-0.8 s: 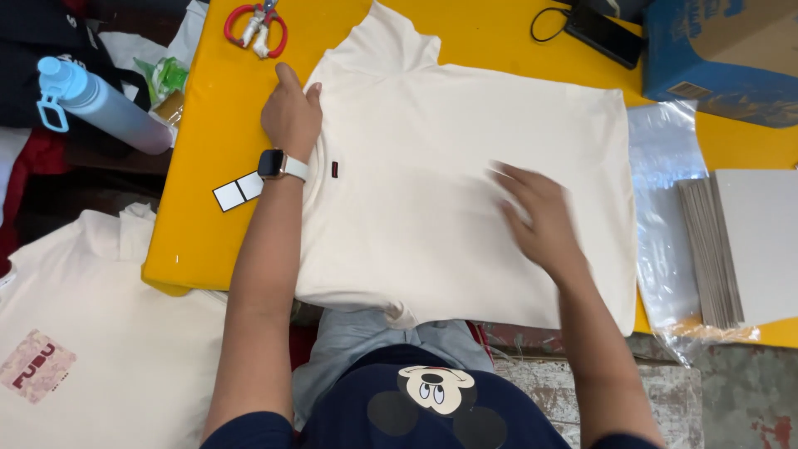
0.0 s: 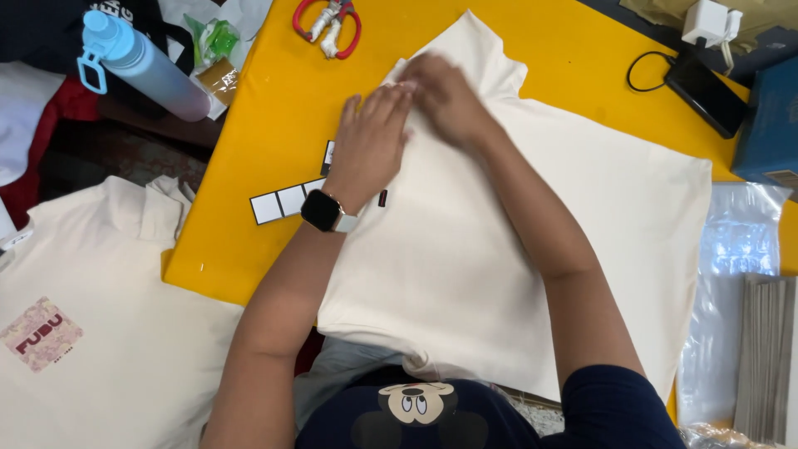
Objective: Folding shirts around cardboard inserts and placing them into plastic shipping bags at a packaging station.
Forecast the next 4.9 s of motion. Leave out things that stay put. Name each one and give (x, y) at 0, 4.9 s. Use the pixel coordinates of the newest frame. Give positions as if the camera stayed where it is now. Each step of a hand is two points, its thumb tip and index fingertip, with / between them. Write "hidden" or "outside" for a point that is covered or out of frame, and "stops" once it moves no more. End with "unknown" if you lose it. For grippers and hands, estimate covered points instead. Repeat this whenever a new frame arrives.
cream T-shirt with hang tags: (511, 237) (535, 255)
left hand: (406, 131)/(393, 102) (404, 366)/(396, 317)

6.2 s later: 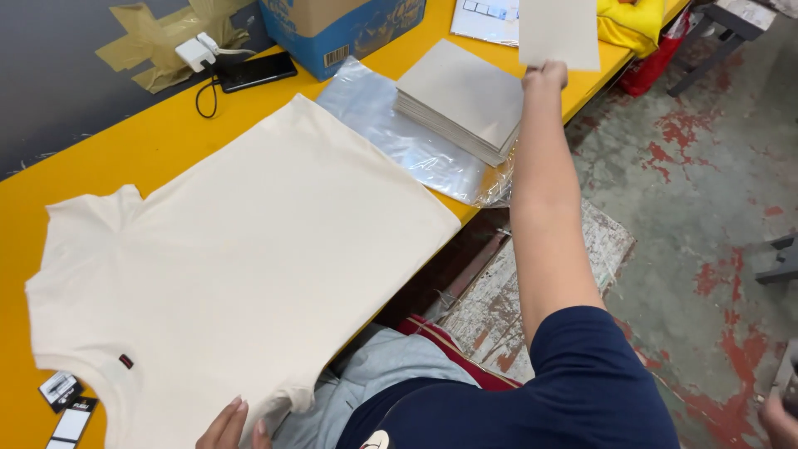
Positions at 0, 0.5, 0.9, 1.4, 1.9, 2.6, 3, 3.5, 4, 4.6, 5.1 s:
cream T-shirt with hang tags: (231, 274) (231, 274) (231, 274) (231, 274) (231, 274) (229, 290) (213, 297) (207, 268) (217, 254) (241, 266) (239, 254)
grey cardboard insert sheet: (559, 27) (286, 267) (219, 343) (160, 343) (122, 364) (129, 361) (120, 367) (148, 317) (142, 327) (133, 320) (133, 320)
left hand: (259, 421)/(242, 404) (185, 422)/(158, 408) (180, 443)/(153, 435) (108, 436)/(85, 432) outside outside/(255, 422) outside/(256, 430) (85, 352)/(107, 368) (105, 344)/(88, 383) (107, 336)/(112, 354) (107, 336)/(112, 353)
right hand: (548, 57)/(552, 49) (277, 212)/(270, 209) (194, 289)/(179, 290) (127, 295)/(109, 296) (177, 420)/(124, 411) (174, 404)/(125, 406) (164, 405)/(112, 417) (178, 357)/(138, 333) (190, 369)/(142, 352) (410, 275)/(399, 255) (357, 159)/(356, 149)

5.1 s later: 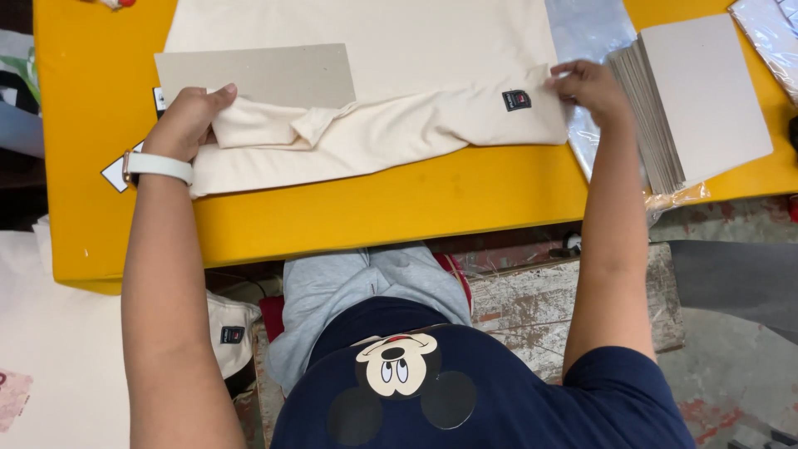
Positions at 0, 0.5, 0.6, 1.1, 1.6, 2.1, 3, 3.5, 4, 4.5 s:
cream T-shirt with hang tags: (374, 94) (374, 96) (376, 93) (376, 92) (378, 93) (373, 95) (370, 102) (366, 82) (386, 79) (343, 99)
left hand: (234, 84)/(227, 102) (233, 84)/(221, 100) (234, 84)/(221, 100) (236, 87)/(231, 108) (243, 95)/(230, 113) (198, 114)/(169, 98) (167, 196)/(134, 199) (224, 121)/(206, 86) (233, 110)/(207, 72) (242, 122)/(217, 75)
right hand: (549, 84)/(554, 73) (567, 92)/(577, 96) (564, 87)/(581, 90) (354, 122)/(332, 113) (266, 116)/(267, 119) (248, 150)/(237, 155) (250, 148)/(235, 154) (240, 147)/(236, 153) outside (235, 167)/(255, 162)

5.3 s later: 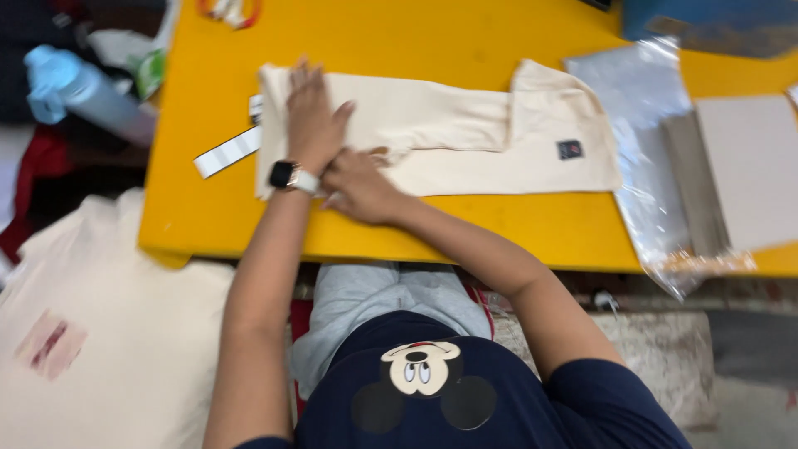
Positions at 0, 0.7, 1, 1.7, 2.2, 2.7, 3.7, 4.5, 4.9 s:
cream T-shirt with hang tags: (436, 135) (442, 138) (436, 139) (434, 140) (442, 135) (432, 138) (432, 136) (415, 138) (377, 133)
left hand: (348, 101)/(319, 63) (353, 111)/(321, 75) (350, 111)/(318, 76) (310, 123)/(314, 90) (313, 103)/(325, 97) (324, 112)/(296, 84) (267, 78)/(256, 50) (329, 115)/(304, 76) (355, 140)/(338, 104)
right hand: (323, 211)/(329, 195) (579, 69)/(580, 57) (639, 145)/(635, 120) (564, 116)/(571, 85) (395, 106)/(390, 95) (381, 110)/(386, 88) (321, 146)/(300, 124) (593, 132)/(616, 126) (475, 64)/(482, 52)

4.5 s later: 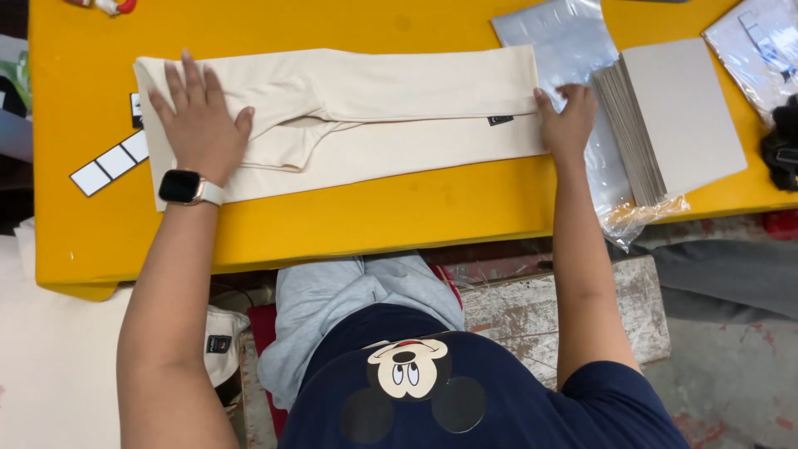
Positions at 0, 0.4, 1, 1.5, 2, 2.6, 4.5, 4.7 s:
cream T-shirt with hang tags: (349, 122) (303, 122) (218, 138) (365, 140) (373, 142) (373, 135) (451, 91) (427, 132)
left hand: (247, 108)/(209, 65) (281, 132)/(255, 93) (202, 135)/(186, 112) (266, 100)/(267, 93) (317, 74)/(297, 81) (299, 52)/(281, 38) (380, 124)/(355, 111) (396, 209)/(387, 197)
right hand: (531, 96)/(553, 88) (396, 35)/(404, 20) (325, 62)/(323, 58) (456, 204)/(458, 200) (413, 72)/(428, 71) (419, 48)/(431, 36) (531, 118)/(548, 110) (511, 169)/(522, 160)

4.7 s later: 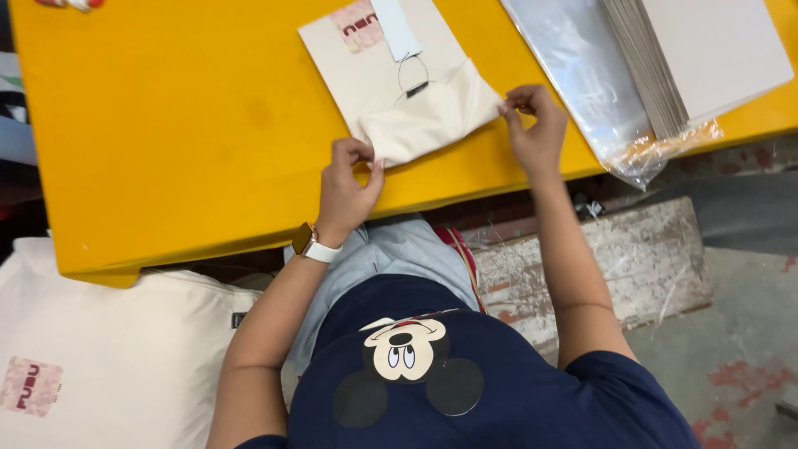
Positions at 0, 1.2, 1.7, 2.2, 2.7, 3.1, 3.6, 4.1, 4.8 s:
cream T-shirt with hang tags: (399, 75) (386, 55) (387, 51) (384, 60) (383, 55) (382, 58) (383, 57) (382, 53) (380, 62)
left hand: (376, 164)/(362, 151) (354, 99)/(358, 97) (354, 118)/(352, 118) (434, 142)/(433, 116) (441, 122)/(434, 126) (445, 106)/(440, 105) (331, 139)/(324, 130) (328, 145)/(332, 142) (328, 147)/(330, 150)
right hand: (500, 106)/(510, 94) (344, 153)/(350, 124) (351, 145)/(350, 130) (432, 99)/(430, 94) (458, 126)/(474, 96) (462, 130)/(461, 122) (420, 150)/(408, 146) (348, 112)/(355, 101) (436, 134)/(457, 111)

